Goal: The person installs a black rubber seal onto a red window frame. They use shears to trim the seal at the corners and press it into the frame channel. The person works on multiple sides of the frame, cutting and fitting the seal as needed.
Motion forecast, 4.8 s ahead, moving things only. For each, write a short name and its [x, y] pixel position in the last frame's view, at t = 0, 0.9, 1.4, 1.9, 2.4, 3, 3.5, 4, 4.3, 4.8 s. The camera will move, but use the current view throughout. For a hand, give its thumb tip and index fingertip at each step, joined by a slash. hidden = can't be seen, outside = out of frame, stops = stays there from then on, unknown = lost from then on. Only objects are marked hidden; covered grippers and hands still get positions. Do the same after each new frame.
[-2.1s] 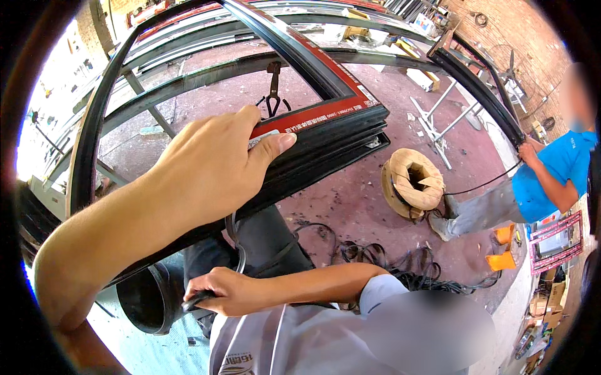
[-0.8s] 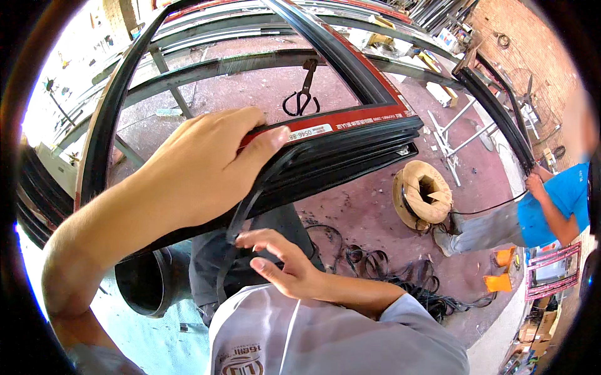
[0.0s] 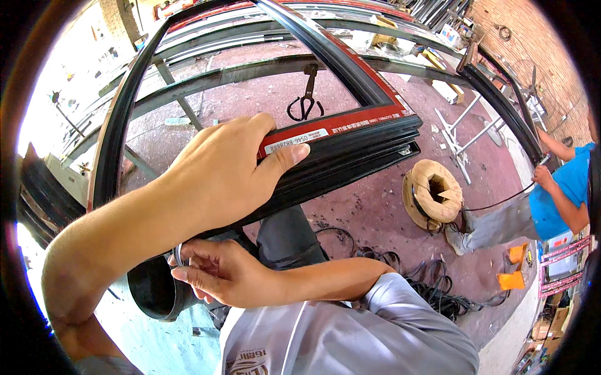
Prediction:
red and black window frame: [315, 136] [293, 143] [271, 150] [251, 159] [205, 184] [209, 186] [288, 147] [374, 125] [391, 125] [387, 126]
black rubber seal strip: [178, 253] [156, 238] [224, 209] [232, 201] [176, 230] [188, 247] [256, 240] [333, 211] [350, 220] [360, 212]
left hand: [298, 149]/[261, 147] [274, 158]/[240, 151] [258, 171]/[225, 161] [241, 174]/[218, 161] [158, 251]/[152, 209] [158, 291]/[142, 276] [178, 339]/[168, 330] [232, 288]/[228, 276] [269, 287]/[267, 269] [280, 302]/[276, 284]
right hand: [177, 275]/[172, 265] [148, 242]/[145, 249] [142, 249]/[144, 262] [150, 270]/[147, 265] [196, 303]/[167, 239] [198, 237]/[201, 249] [294, 202]/[268, 200] [386, 158]/[376, 145] [389, 154]/[372, 142] [298, 119]/[313, 107]

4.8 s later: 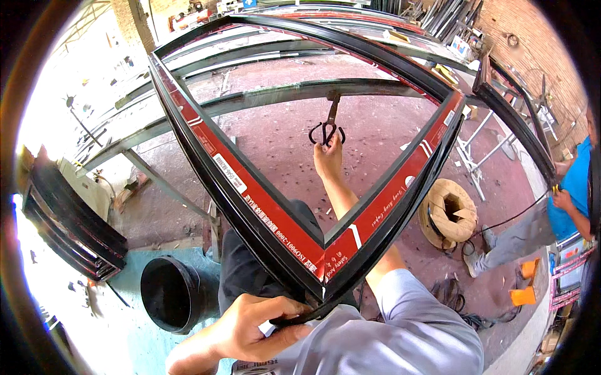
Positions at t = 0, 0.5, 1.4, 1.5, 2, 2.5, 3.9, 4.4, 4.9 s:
red and black window frame: [418, 161] [418, 161] [418, 161] [418, 161] [418, 161] [418, 161] [285, 216] [283, 228] [282, 228]
black rubber seal strip: [385, 248] [380, 249] [380, 253] [380, 252] [385, 252] [384, 263] [270, 261] [264, 267] [261, 269]
metal shears with dark handles: [330, 122] [334, 149] [392, 330] [393, 333] [390, 342] [422, 351] [236, 196] [228, 192] [225, 193]
left hand: [308, 332]/[304, 316] [307, 321]/[301, 310] [318, 315]/[313, 314] [318, 315]/[311, 310] [309, 314]/[295, 302] [307, 326]/[305, 322] [206, 279]/[214, 241] [211, 286]/[212, 242] [209, 286]/[211, 240]
right hand: [318, 144]/[332, 131] [324, 157]/[333, 160] [383, 332]/[378, 324] [390, 335]/[377, 324] [411, 327]/[367, 343] [429, 351]/[390, 328] [290, 233]/[306, 178] [300, 238]/[296, 184] [299, 240]/[293, 184]

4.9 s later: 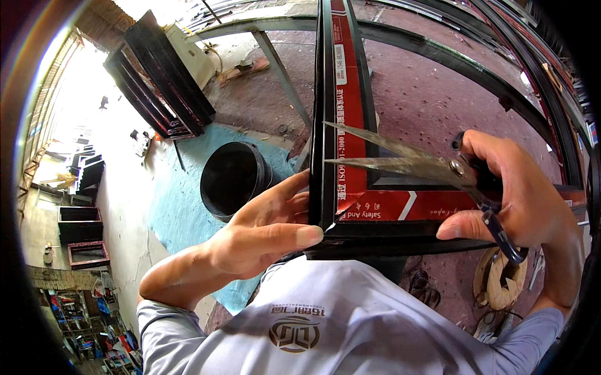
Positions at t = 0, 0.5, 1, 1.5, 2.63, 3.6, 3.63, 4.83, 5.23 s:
red and black window frame: [418, 206] [416, 209] [417, 208] [416, 212] [415, 213] [423, 200] [423, 200] [425, 196] [510, 192]
black rubber seal strip: [385, 244] [384, 242] [385, 242] [387, 243] [386, 240] [393, 238] [393, 239] [397, 237] [469, 239]
metal shears with dark handles: [454, 169] [456, 175] [455, 173] [453, 179] [453, 181] [457, 171] [456, 172] [458, 171] [561, 165]
left hand: [318, 231]/[336, 171] [321, 230]/[338, 174] [322, 236]/[340, 171] [321, 241]/[339, 169] [322, 236]/[317, 157] [335, 230]/[326, 153] [336, 233]/[326, 153] [264, 186]/[262, 179] [289, 201]/[294, 192]
right hand: [442, 242]/[468, 179] [442, 244]/[466, 180] [443, 241]/[468, 179] [442, 245]/[465, 179] [443, 242]/[468, 181] [443, 237]/[470, 178] [443, 237]/[470, 178] [442, 240]/[468, 179] [516, 202]/[540, 180]

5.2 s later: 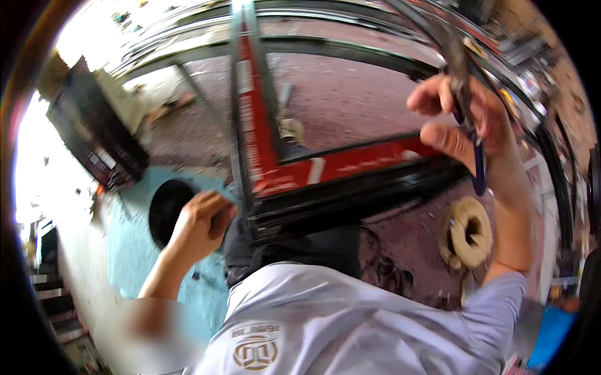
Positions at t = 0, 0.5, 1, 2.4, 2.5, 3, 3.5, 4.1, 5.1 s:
black rubber seal strip: [394, 187] [394, 187] [404, 228] [367, 192] [368, 190] [372, 191] [381, 198] [425, 192] [424, 188]
metal shears with dark handles: [462, 94] [478, 249] [443, 279] [299, 277] [300, 276] [300, 277] [300, 275] [398, 260] [407, 247]
long length of black rubber seal: hidden hidden hidden hidden hidden hidden hidden [187, 232] [341, 242]
left hand: [230, 214]/[232, 204] [370, 240]/[378, 213] [337, 312]/[344, 296] [242, 224]/[251, 214] [241, 225]/[250, 215] [241, 228]/[247, 218] [240, 232]/[240, 228] [60, 196]/[64, 181] [313, 251]/[317, 246]
right hand: [426, 139]/[448, 116] [457, 256]/[457, 247] [420, 291]/[422, 278] [268, 292]/[297, 292] [268, 290]/[297, 291] [267, 287]/[297, 293] [269, 288]/[297, 291] [374, 252]/[378, 263] [362, 246]/[380, 246]

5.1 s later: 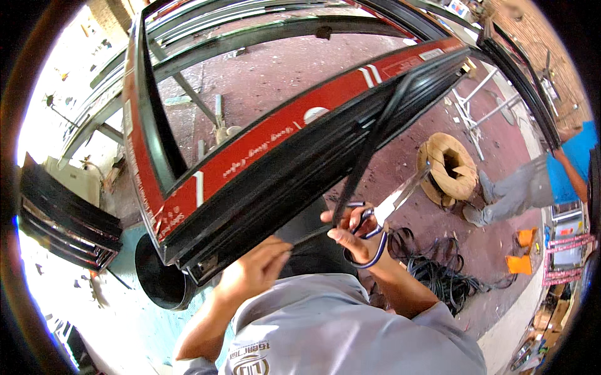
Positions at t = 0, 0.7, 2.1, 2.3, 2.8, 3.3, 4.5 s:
black rubber seal strip: [371, 145] [388, 108] stops
metal shears with dark handles: [381, 214] [495, 244] [433, 239] [437, 242] [442, 247] [441, 253] [428, 246]
long length of black rubber seal: [308, 237] [431, 235] [435, 173] [432, 175] [428, 176] [428, 179] [422, 179]
left hand: [284, 258]/[285, 252] [417, 247]/[424, 229] [432, 183]/[422, 179] [428, 186]/[417, 182] [424, 185]/[411, 185] [425, 185]/[409, 189] [419, 187]/[406, 189]
right hand: [332, 233]/[352, 224] [431, 244]/[447, 243] [412, 267]/[395, 256] [416, 270]/[401, 260] [425, 275]/[404, 264] [427, 282]/[399, 262] [402, 272]/[394, 263]

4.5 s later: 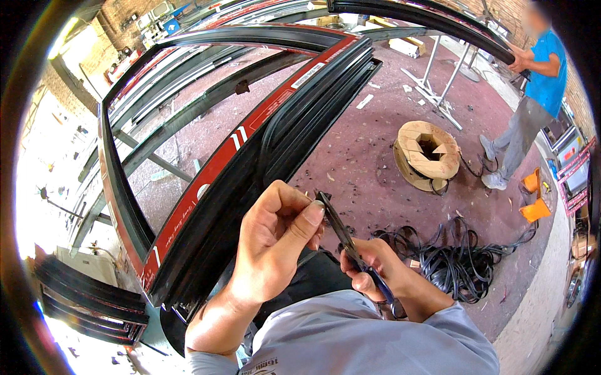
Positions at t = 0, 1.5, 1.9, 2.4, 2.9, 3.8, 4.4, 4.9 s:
red and black window frame: [233, 144] [233, 144] [233, 144] [233, 144] [233, 144] [187, 192] [135, 282] [129, 284]
black rubber seal strip: [264, 152] [264, 152] [264, 152] [264, 152] [264, 152] [220, 277] [157, 308] [142, 299]
metal shears with dark handles: [354, 255] [368, 238] [336, 230] [280, 151] [252, 111] [241, 117] stops
long length of black rubber seal: [320, 199] [327, 207] [328, 251] [296, 277] [278, 290] [215, 325] [221, 323] [222, 323]
left hand: [317, 207]/[309, 212] [320, 209]/[318, 212] [327, 236]/[324, 229] [318, 286]/[315, 281] [296, 288]/[294, 281] [270, 269]/[279, 270] [266, 268]/[273, 263] [268, 268]/[273, 261]
right hand: [346, 283]/[354, 274] [352, 270]/[341, 268] [330, 237]/[334, 251] [287, 189]/[288, 174] [263, 145]/[271, 127] [236, 231]/[213, 236] [186, 298]/[142, 265] [178, 316]/[131, 248]

